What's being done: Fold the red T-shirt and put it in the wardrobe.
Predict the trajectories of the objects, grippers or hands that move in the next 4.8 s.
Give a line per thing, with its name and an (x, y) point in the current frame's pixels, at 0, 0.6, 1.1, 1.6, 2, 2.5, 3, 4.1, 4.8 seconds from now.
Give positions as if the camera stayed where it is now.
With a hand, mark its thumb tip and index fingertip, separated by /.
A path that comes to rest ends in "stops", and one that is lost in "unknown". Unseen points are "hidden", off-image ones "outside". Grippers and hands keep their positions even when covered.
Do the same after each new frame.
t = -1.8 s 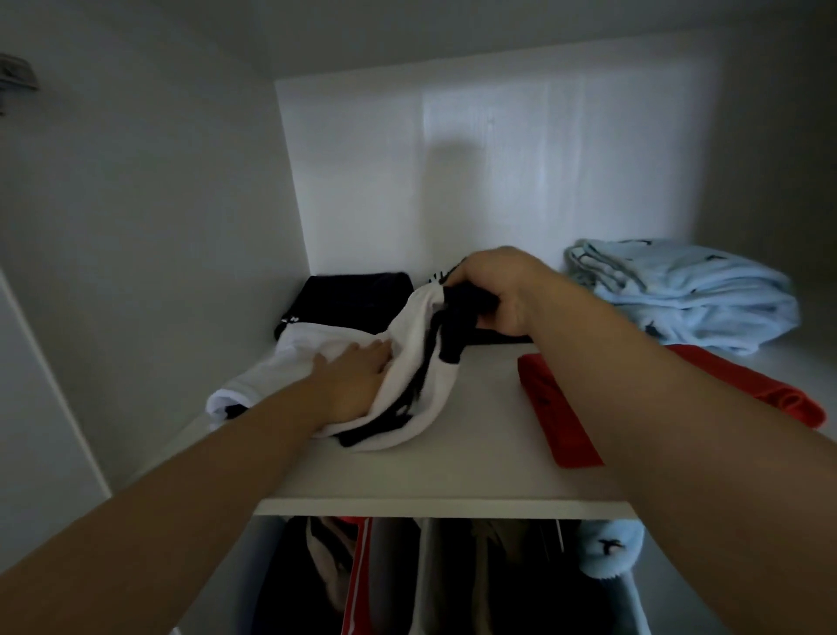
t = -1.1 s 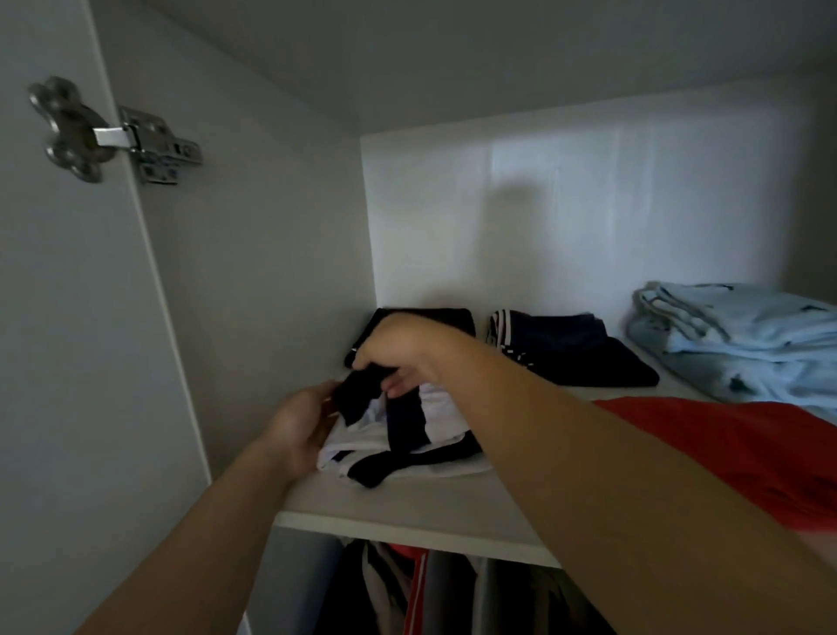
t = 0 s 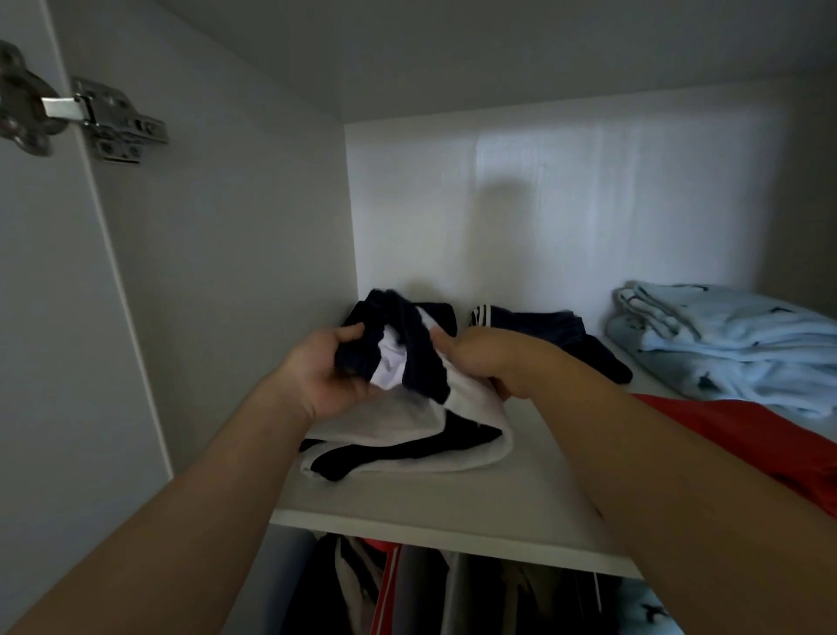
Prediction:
white garment with navy trim: (408, 399) (414, 383) (391, 379) (357, 382) (373, 428) (391, 428) (399, 442) stops
red T-shirt: (752, 439) (752, 439) (752, 439) (752, 439) (752, 439) (752, 439) (743, 470) (507, 314) (371, 408)
left hand: (369, 329)/(400, 337) (473, 408)/(474, 391) (441, 381)/(437, 356) (292, 351)/(334, 366) (289, 388)/(276, 358) (370, 378)/(370, 375) (616, 489)/(675, 429) (402, 323)/(439, 286) (376, 374)/(374, 358)

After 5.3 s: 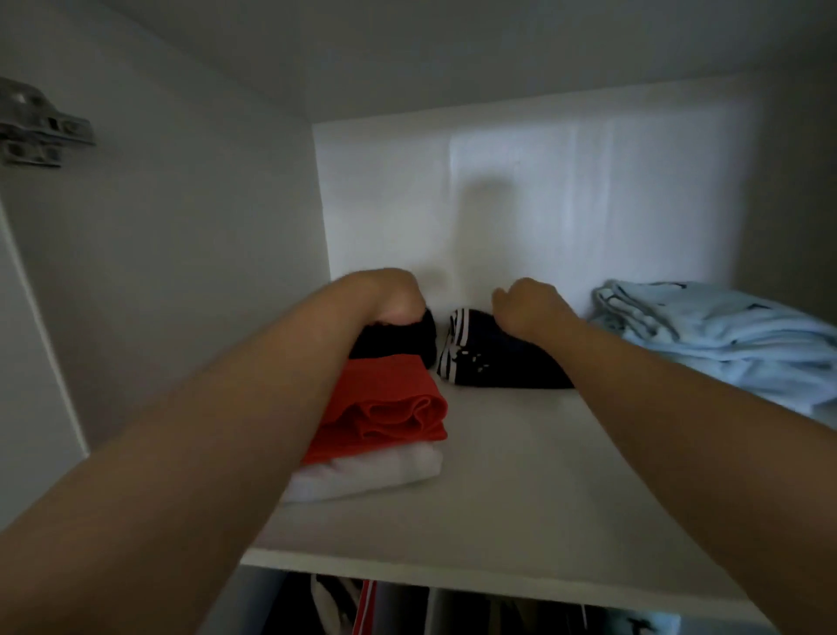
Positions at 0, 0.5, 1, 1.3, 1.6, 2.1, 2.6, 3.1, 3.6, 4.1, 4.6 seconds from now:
red T-shirt: (373, 403) (373, 403) (373, 403) (373, 403) (373, 403) (373, 403) (373, 403) (373, 403) (373, 403) (322, 383) (438, 484)
navy garment with white stripes: (500, 354) (513, 340) (517, 337) (431, 273) (381, 315) (402, 323) (391, 324) stops
folded light blue fleece garment: (726, 340) (726, 340) (726, 340) (726, 340) (726, 340) (726, 340) (710, 341) (609, 340) (575, 335) (570, 373) (570, 373)
left hand: (412, 313)/(400, 324) (474, 334)/(456, 329) (470, 320)/(470, 311) (387, 257)/(405, 240) (336, 326)/(344, 315) (415, 300)/(418, 295) (698, 355)/(679, 312) (578, 363)/(569, 342) (519, 361)/(501, 330) (304, 453)/(316, 350) outside/(454, 631)
right hand: (499, 299)/(506, 321) (529, 339)/(547, 326) (536, 317)/(541, 298) (455, 255)/(461, 242) (396, 323)/(410, 341) (500, 294)/(511, 282) (745, 336)/(745, 314) (627, 347)/(629, 345) (548, 360)/(551, 319) (378, 445)/(361, 410) (449, 583)/(441, 561)

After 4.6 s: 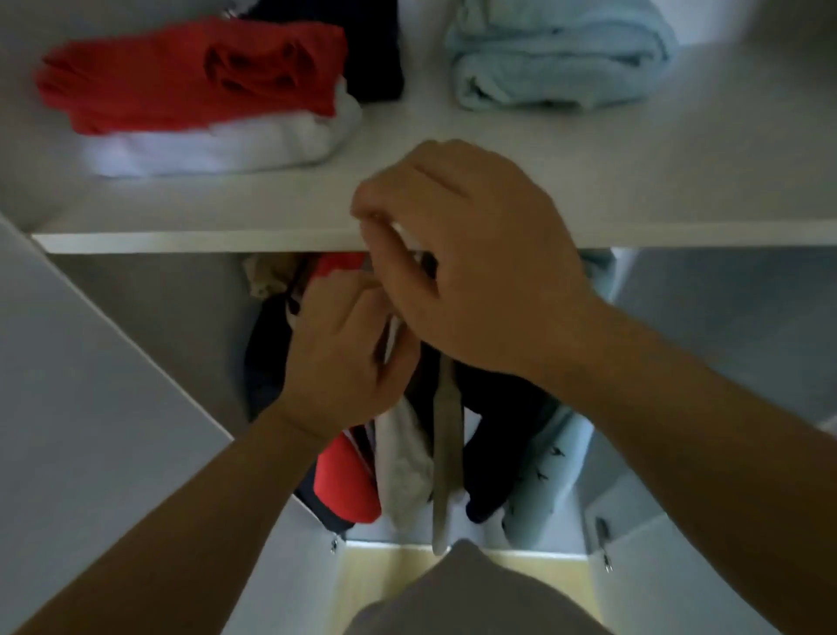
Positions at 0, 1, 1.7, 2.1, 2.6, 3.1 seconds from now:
light blue hooded fleece top: (549, 465) (631, 386) (660, 385) (644, 369) stops
dark garment on hanger: (500, 432) (538, 427) (609, 368) (574, 390) (567, 349) (567, 349)
olive-brown jacket: (447, 432) (447, 432) (554, 383) (529, 367) (526, 376) (529, 375)
light beige jacket: (402, 458) (402, 458) (402, 458) (402, 458) (469, 390) (477, 401)
left hand: (411, 313)/(402, 287) (557, 361)/(545, 328) (530, 335)/(503, 283) (510, 356)/(496, 319) (432, 350)/(420, 324) (459, 350)/(449, 326)
right hand: (386, 215)/(379, 204) (690, 378)/(682, 364) (682, 339)/(721, 303) (581, 322)/(603, 297) (493, 330)/(516, 339) (521, 353)/(523, 367)

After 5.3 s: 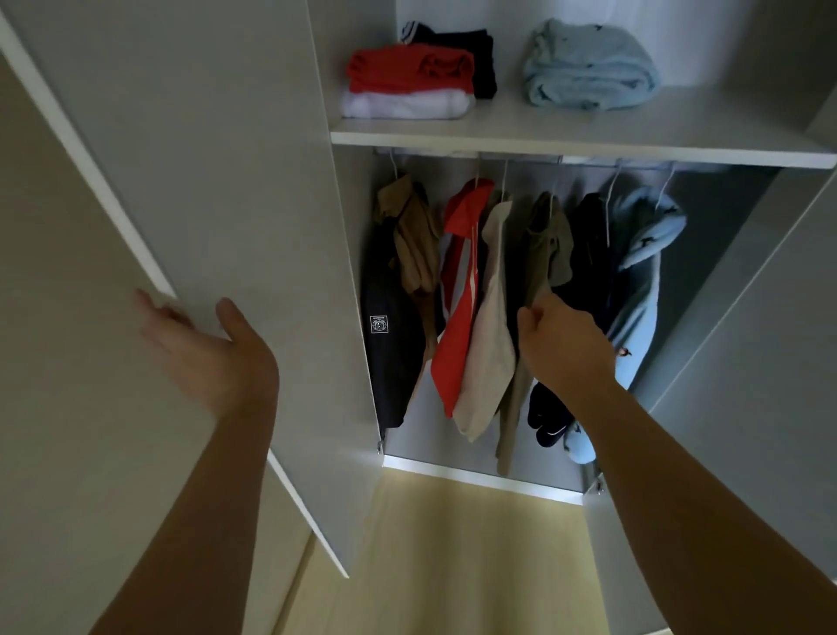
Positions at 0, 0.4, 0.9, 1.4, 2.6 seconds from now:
white wardrobe door with black knob: (242, 223) (384, 206) (459, 168) (465, 189) (465, 189)
white wardrobe door with black knob: (758, 406) (758, 406) (758, 406) outside (685, 204)
left hand: (222, 309)/(146, 304) (439, 301)/(400, 260) (534, 265)/(523, 202) (705, 359)/(727, 325) (499, 301)/(513, 254)
right hand: (527, 308)/(537, 327) (533, 299)/(545, 320) (681, 309)/(689, 284) outside (602, 290)/(592, 237)

